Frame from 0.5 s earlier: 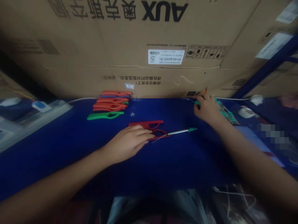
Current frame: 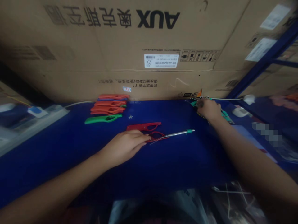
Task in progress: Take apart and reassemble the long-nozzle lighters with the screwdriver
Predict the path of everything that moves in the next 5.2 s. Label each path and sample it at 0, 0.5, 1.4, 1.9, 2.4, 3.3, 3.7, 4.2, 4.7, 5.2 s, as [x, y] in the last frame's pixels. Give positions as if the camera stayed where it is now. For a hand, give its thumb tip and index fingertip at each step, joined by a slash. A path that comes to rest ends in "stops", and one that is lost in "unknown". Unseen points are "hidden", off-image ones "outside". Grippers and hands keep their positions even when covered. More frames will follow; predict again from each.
teal lighter trigger: hidden hidden [177, 118] [174, 119] [169, 121] [155, 138] stops
right hand: [200, 107]/[197, 104] [204, 107]/[201, 103] [173, 125]/[172, 118] [179, 123]/[170, 120] [174, 123]/[174, 123] [162, 139]/[159, 142] [160, 140]/[160, 142] [161, 141]/[161, 143] [161, 141]/[160, 143] [163, 145]/[156, 144]

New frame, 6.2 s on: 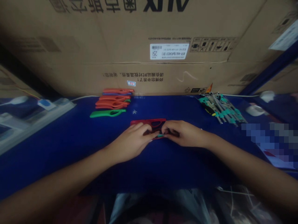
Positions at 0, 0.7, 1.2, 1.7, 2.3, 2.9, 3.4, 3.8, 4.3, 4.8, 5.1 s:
small white plastic catch: hidden hidden hidden hidden [155, 127] [153, 130] [154, 134] [156, 136] stops
left hand: [151, 140]/[159, 135] [152, 140]/[160, 134] [146, 140]/[152, 132] [148, 140]/[149, 131] [157, 133]/[159, 131] [153, 128]/[153, 134] [153, 133]/[154, 139] [155, 135]/[154, 142] stops
right hand: [167, 136]/[164, 136] [168, 132]/[167, 133] [207, 103]/[214, 100] [208, 101]/[210, 103] [156, 138]/[158, 138] [163, 140]/[160, 141] [161, 136]/[163, 135] [160, 138]/[160, 137] stops

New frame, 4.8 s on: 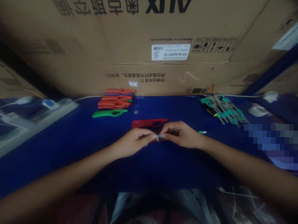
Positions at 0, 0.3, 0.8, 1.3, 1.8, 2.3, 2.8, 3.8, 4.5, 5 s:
left hand: [157, 136]/[157, 142] [157, 135]/[157, 141] [157, 136]/[156, 143] [157, 135]/[153, 145] [156, 136]/[152, 146] [157, 136]/[153, 146] [157, 136]/[152, 145] [157, 135]/[153, 144] [156, 135]/[152, 146] [157, 136]/[152, 147]

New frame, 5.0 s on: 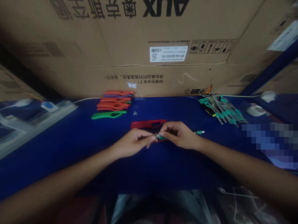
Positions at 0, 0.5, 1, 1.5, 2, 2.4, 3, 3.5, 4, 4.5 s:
small white plastic catch: [156, 136] [152, 137] [152, 140] [151, 140] [151, 140] [152, 138] [152, 138] hidden hidden hidden
left hand: [156, 137]/[151, 148] [150, 138]/[149, 139] [149, 145]/[151, 141] [149, 143]/[151, 144] [149, 143]/[151, 143] [148, 143]/[152, 142] [148, 141]/[148, 138] [153, 151]/[160, 140] stops
right hand: [159, 134]/[161, 137] [161, 129]/[159, 132] [162, 132]/[159, 133] [164, 149]/[154, 140] [163, 149]/[153, 143] [167, 140]/[164, 137] [167, 138]/[165, 140] [169, 136]/[165, 137] [169, 136]/[166, 137] [171, 126]/[164, 126]

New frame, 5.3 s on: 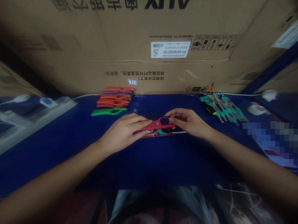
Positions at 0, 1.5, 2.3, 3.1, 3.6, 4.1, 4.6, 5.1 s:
red long-nozzle lighter body: [159, 134] [158, 133] [158, 133] [157, 131] [158, 126] [161, 120] [159, 122] [158, 131]
red lighter shell half: [156, 124] [153, 131] [153, 131] [154, 129] [154, 124] [156, 118] [154, 120] [153, 132]
teal lighter trigger: [161, 132] [161, 129] [160, 129] hidden hidden hidden [165, 121] hidden
teal nozzle collar: hidden hidden hidden hidden hidden hidden [207, 120] [205, 127]
left hand: [148, 130]/[153, 123] [148, 136]/[152, 132] [148, 136]/[151, 132] [149, 134]/[151, 130] [148, 130]/[149, 125] [146, 125]/[146, 119] [145, 115]/[146, 121] [152, 136]/[156, 128]
right hand: [168, 120]/[165, 118] [163, 136]/[159, 128] [163, 136]/[159, 127] [165, 133]/[162, 130] [168, 128]/[170, 124] [173, 120]/[173, 117] [165, 132]/[164, 117] [164, 135]/[155, 128]

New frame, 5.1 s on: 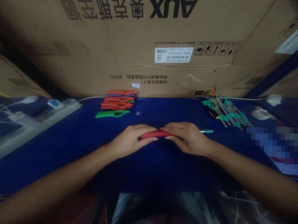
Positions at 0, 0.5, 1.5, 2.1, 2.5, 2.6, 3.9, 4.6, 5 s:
red long-nozzle lighter body: [161, 134] [161, 127] [154, 120] [155, 122] [154, 121] [154, 121] [152, 119] [155, 123] [158, 124]
red lighter shell half: [156, 135] [156, 129] [149, 121] [150, 124] [150, 123] [150, 123] [148, 122] [150, 124] [153, 127]
teal lighter trigger: hidden hidden hidden hidden hidden hidden [153, 120] [155, 123] [159, 125]
teal nozzle collar: [208, 131] [200, 122] [190, 112] [188, 116] [192, 114] [191, 115] [195, 100] [183, 110] [173, 118]
left hand: [155, 139]/[159, 132] [151, 133]/[154, 126] [144, 125]/[148, 120] [146, 128]/[149, 124] [145, 127]/[149, 123] [145, 127]/[148, 123] [148, 126]/[147, 131] [150, 129]/[148, 134] [154, 132]/[151, 137]
right hand: [167, 138]/[158, 131] [174, 129]/[178, 129] [189, 113]/[187, 106] [186, 117]/[181, 106] [190, 117]/[190, 114] [190, 118]/[190, 113] [195, 97]/[192, 101] [183, 107]/[185, 108] [174, 116]/[174, 116]

